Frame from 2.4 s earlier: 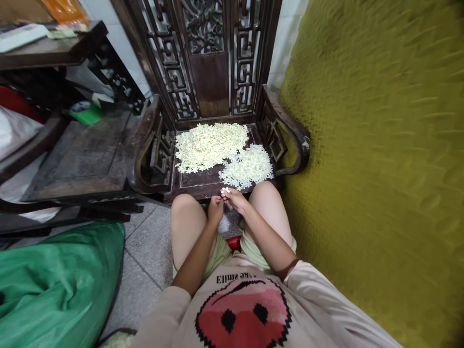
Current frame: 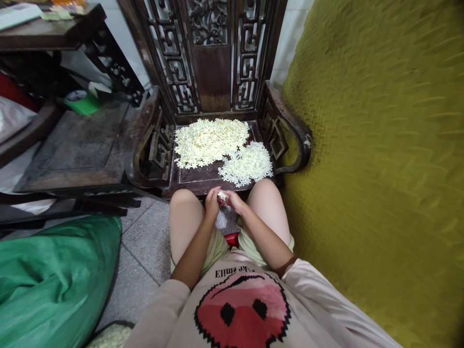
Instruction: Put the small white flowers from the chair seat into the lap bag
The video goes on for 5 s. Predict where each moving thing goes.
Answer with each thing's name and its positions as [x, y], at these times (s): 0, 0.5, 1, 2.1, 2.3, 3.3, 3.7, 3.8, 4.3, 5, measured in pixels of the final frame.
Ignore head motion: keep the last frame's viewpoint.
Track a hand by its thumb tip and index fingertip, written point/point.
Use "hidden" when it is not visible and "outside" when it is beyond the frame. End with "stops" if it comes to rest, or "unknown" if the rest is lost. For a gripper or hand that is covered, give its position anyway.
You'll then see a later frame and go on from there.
handful of small white flowers: [223, 195] [223, 195] [223, 196] [230, 196] [230, 198] [229, 195] stops
left hand: [216, 191]/[220, 188] [219, 191]/[223, 191] [217, 189]/[218, 187] [230, 197]/[226, 195] [228, 197]/[227, 194] [220, 189]/[219, 192] [230, 195]/[225, 195] [230, 196]/[225, 195] [230, 195]/[226, 193] [227, 194]/[223, 191]
right hand: [221, 187]/[220, 197] [222, 187]/[221, 197] [221, 190]/[221, 196] [227, 195]/[225, 194] [228, 192]/[228, 194] [231, 193]/[228, 192] [231, 192]/[230, 195] stops

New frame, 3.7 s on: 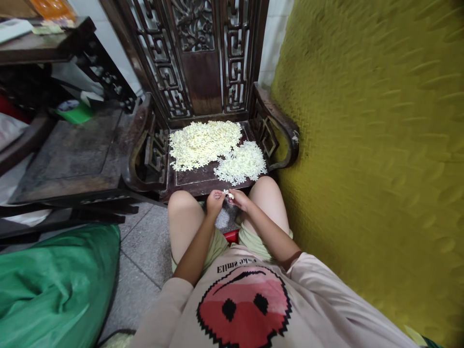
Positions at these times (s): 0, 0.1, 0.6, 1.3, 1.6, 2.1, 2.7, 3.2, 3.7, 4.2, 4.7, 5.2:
handful of small white flowers: [230, 195] [228, 195] [227, 193] [228, 193] [230, 194] [231, 193] [236, 179] [230, 171] [236, 173] [227, 185] [227, 188] [224, 185]
left hand: [226, 193]/[221, 194] [226, 194]/[221, 194] [226, 193]/[222, 192] [223, 193]/[219, 190] [224, 194]/[220, 190] [224, 192]/[222, 192] [216, 192]/[214, 192] [222, 193]/[221, 194] [217, 177]/[217, 178] [225, 187]/[223, 185] [224, 188]/[224, 188] [221, 185]/[219, 191]
right hand: [227, 190]/[226, 194] [225, 190]/[226, 195] [225, 194]/[225, 195] [224, 191]/[224, 196] [223, 193]/[224, 194] [224, 192]/[226, 195] [232, 174]/[233, 175] [228, 161]/[231, 164] [237, 165]/[232, 167] [225, 181]/[220, 179] [229, 186]/[226, 181] [223, 184]/[223, 185]

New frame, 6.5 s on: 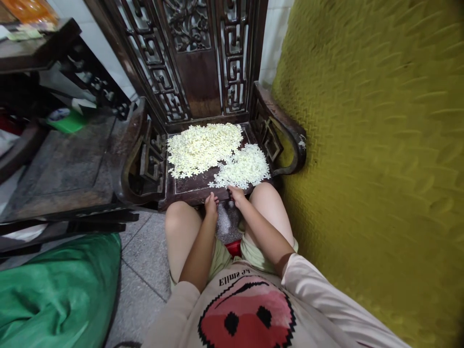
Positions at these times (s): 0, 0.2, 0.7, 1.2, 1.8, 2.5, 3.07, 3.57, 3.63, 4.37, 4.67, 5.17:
small white flower: hidden hidden hidden hidden hidden hidden [224, 193] [197, 192] stops
left hand: [212, 192]/[214, 193] [219, 194]/[219, 195] [230, 200]/[229, 199] [222, 194]/[222, 198] [214, 190]/[215, 194] [220, 193]/[217, 194] [225, 193]/[225, 194] unknown
right hand: [228, 185]/[227, 187] [233, 185]/[228, 188] [226, 193]/[224, 193] [222, 196]/[224, 197] [228, 193]/[228, 191] [227, 191]/[229, 191] [226, 193]/[226, 192] [229, 195]/[227, 192] [227, 195]/[226, 192] [224, 196]/[223, 194] stops

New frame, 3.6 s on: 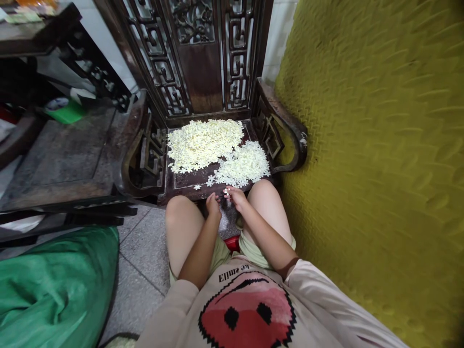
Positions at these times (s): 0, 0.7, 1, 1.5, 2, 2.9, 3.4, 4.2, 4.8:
left hand: [213, 192]/[214, 192] [223, 189]/[222, 191] [224, 190]/[223, 192] [221, 190]/[222, 192] [225, 191]/[224, 191] [207, 187]/[208, 186] [225, 192]/[225, 190] [225, 191]/[223, 190] [220, 192]/[221, 192]

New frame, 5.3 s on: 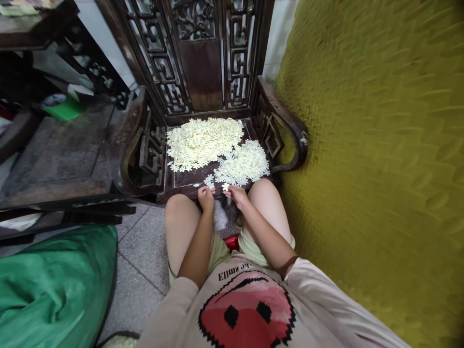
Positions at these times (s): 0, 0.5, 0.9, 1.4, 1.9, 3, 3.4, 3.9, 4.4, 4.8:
left hand: [208, 187]/[208, 186] [222, 189]/[222, 185] [223, 188]/[225, 186] [224, 187]/[224, 186] [210, 185]/[212, 186] [223, 188]/[223, 187] [212, 185]/[212, 183] [227, 189]/[226, 187] [226, 188]/[224, 189] [215, 184]/[213, 184]

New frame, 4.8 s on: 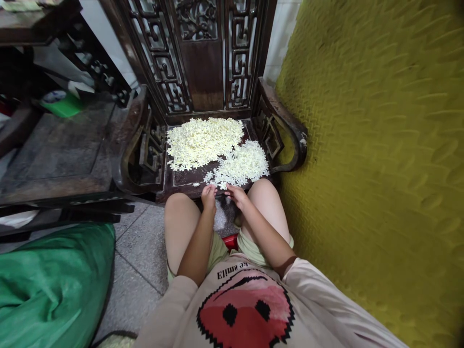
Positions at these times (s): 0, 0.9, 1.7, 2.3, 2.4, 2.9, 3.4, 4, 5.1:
left hand: [214, 184]/[213, 184] [214, 183]/[212, 187] [219, 185]/[217, 187] [222, 186]/[218, 188] [222, 186]/[219, 190] [223, 186]/[220, 193] [211, 183]/[209, 183] [228, 198]/[230, 197] [225, 191]/[224, 188]
right hand: [226, 184]/[225, 186] [232, 182]/[231, 184] [232, 187]/[232, 186] [224, 183]/[229, 189] [224, 184]/[227, 188] [225, 186]/[225, 188] [231, 180]/[230, 182] [227, 196]/[224, 192] [225, 188]/[226, 190]

